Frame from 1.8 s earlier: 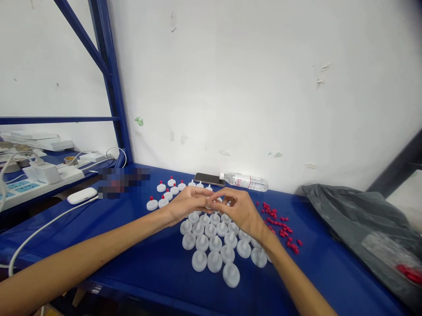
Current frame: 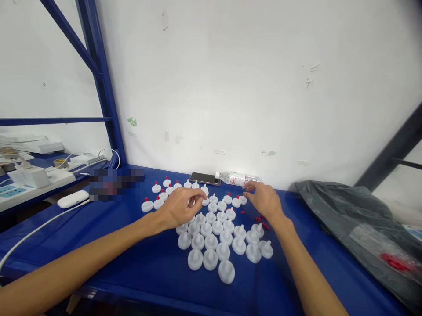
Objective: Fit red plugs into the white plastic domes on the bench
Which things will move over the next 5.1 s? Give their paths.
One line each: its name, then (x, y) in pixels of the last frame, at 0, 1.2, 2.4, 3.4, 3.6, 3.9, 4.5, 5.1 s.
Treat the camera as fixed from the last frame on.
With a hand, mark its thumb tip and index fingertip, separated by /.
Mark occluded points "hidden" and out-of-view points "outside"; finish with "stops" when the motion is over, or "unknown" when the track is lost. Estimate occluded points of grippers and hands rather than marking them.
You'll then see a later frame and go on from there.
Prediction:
white plastic dome: hidden (203, 188) (207, 193) (207, 193) (205, 193) (205, 195) (217, 188) (240, 210)
small red plug: hidden hidden (221, 190) (217, 192) (210, 193) (213, 190) (220, 182) (242, 203)
left hand: (201, 199)/(206, 203) (209, 195)/(208, 181) (213, 201)/(212, 190) (212, 200)/(212, 185) (212, 194)/(214, 186) (212, 195)/(214, 193) (207, 188)/(213, 192) (201, 201)/(209, 201)
right hand: (247, 193)/(245, 189) (249, 209)/(248, 206) (221, 193)/(221, 193) (216, 194)/(218, 193) (211, 195)/(212, 194) (207, 200)/(204, 197) (221, 186)/(221, 186) (244, 206)/(244, 204)

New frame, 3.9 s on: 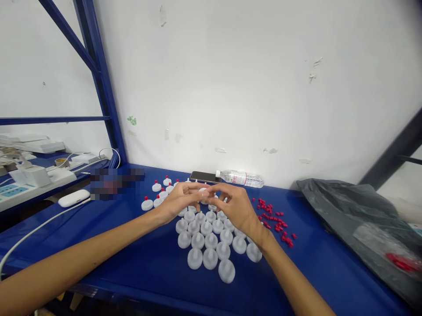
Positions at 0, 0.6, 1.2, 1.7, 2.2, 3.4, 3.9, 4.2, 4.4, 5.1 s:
white plastic dome: (204, 194) (216, 186) (241, 209) hidden hidden hidden hidden hidden hidden hidden
white plastic dome: hidden hidden hidden hidden (209, 200) (204, 196) stops
small red plug: (213, 188) (219, 181) (243, 202) hidden hidden hidden hidden hidden hidden hidden
left hand: (211, 193)/(214, 191) (206, 186)/(212, 190) (201, 200)/(208, 200) (201, 199)/(209, 200) (211, 208)/(215, 190) (206, 203)/(210, 189) (208, 200)/(210, 188) (210, 199)/(212, 188) (212, 200)/(213, 192) (211, 205)/(213, 194)
right hand: (207, 199)/(203, 195) (220, 185)/(220, 185) (244, 205)/(245, 203) (223, 197)/(222, 199) (215, 193)/(215, 195) (219, 187)/(215, 185) (209, 194)/(209, 193) (208, 198)/(206, 196) (207, 199)/(203, 199) (205, 201)/(201, 201)

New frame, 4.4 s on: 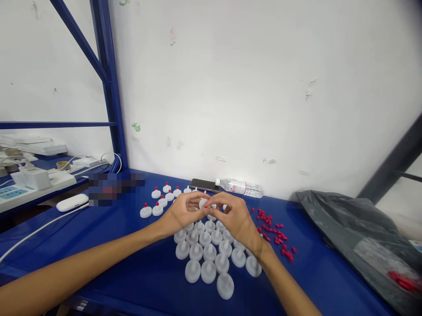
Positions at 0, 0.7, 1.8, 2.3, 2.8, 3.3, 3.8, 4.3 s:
white plastic dome: (204, 204) (205, 203) (227, 217) (230, 215) stops
white plastic dome: hidden hidden hidden (205, 207) (207, 207) (207, 207) (206, 206) (207, 197)
small red plug: (208, 206) hidden hidden (232, 209) stops
small red plug: hidden hidden hidden hidden hidden (255, 209) (220, 200) (213, 197)
left hand: (213, 209)/(213, 201) (212, 214)/(213, 203) (201, 208)/(211, 204) (209, 213)/(215, 200) (207, 212)/(215, 200) (206, 211)/(215, 199) (208, 211)/(217, 196) (210, 204)/(209, 187)
right hand: (207, 209)/(203, 208) (205, 210)/(201, 210) (220, 218)/(221, 220) (228, 194)/(226, 195) (260, 216)/(261, 215) (257, 209)/(255, 211) (221, 202)/(221, 200) (214, 199)/(216, 198)

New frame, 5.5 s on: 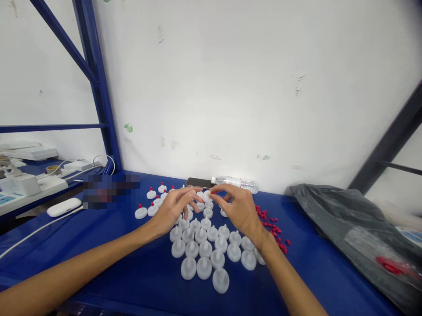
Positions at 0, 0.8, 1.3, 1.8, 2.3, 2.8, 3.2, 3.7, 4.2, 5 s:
white plastic dome: (206, 196) (214, 206) stops
small red plug: (210, 191) (217, 200) stops
small red plug: hidden hidden hidden hidden hidden (238, 192) (210, 199) (206, 199) (204, 205) hidden
left hand: (197, 191)/(204, 193) (192, 198)/(198, 195) (191, 197)/(198, 195) (203, 208)/(205, 194) (201, 207)/(203, 193) (202, 207)/(205, 193) (203, 209)/(206, 194) (204, 206)/(205, 192) (206, 203)/(209, 198) (202, 200)/(206, 196)
right hand: (212, 194)/(211, 193) (220, 201)/(217, 202) (212, 204)/(210, 201) (205, 198)/(204, 199) (255, 199)/(254, 199) (241, 193)/(239, 195) (212, 199)/(211, 200) (207, 200)/(207, 199) (203, 203)/(200, 205) (200, 208)/(198, 196)

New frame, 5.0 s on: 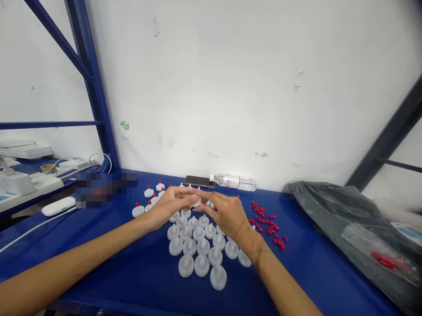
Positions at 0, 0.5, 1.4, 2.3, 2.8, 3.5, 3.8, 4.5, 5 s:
white plastic dome: (195, 201) (195, 202) (195, 204) (219, 191) (230, 186) hidden hidden hidden (239, 210)
small red plug: hidden hidden hidden hidden (231, 179) hidden hidden hidden (240, 204)
left hand: (200, 198)/(203, 194) (202, 209)/(206, 200) (201, 202)/(211, 201) (201, 209)/(208, 204) (195, 189)/(200, 193) (196, 193)/(198, 197) (195, 194)/(197, 196) (196, 193)/(195, 187) (200, 197)/(199, 191)
right hand: (197, 206)/(196, 194) (196, 207)/(194, 202) (198, 204)/(194, 201) (195, 210)/(193, 209) (233, 181)/(232, 183) (227, 188)/(227, 190) (206, 204)/(202, 200) (210, 196)/(200, 190) (229, 175)/(223, 180)

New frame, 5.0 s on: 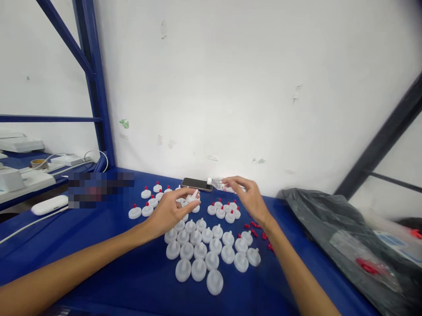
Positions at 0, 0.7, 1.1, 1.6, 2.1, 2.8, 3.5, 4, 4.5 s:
white plastic dome: (193, 198) (194, 198) (195, 202) (197, 205) (198, 203) (196, 210) (244, 202) (241, 209) (241, 209)
small red plug: hidden hidden (244, 194) (209, 202) (206, 203) (230, 199) (246, 196) (242, 203) (242, 203)
left hand: (201, 200)/(200, 194) (202, 199)/(203, 194) (202, 204)/(203, 195) (202, 210)/(206, 197) (205, 207)/(205, 192) (202, 225)/(208, 206) (194, 206)/(201, 206) (197, 214)/(203, 207) (198, 213)/(205, 214)
right hand: (231, 180)/(223, 184) (249, 206)/(247, 206) (248, 198)/(243, 198) (211, 202)/(211, 200) (206, 205)/(205, 202) (201, 217)/(195, 216) (246, 197)/(244, 198) (243, 193)/(244, 199) (252, 207)/(252, 209)

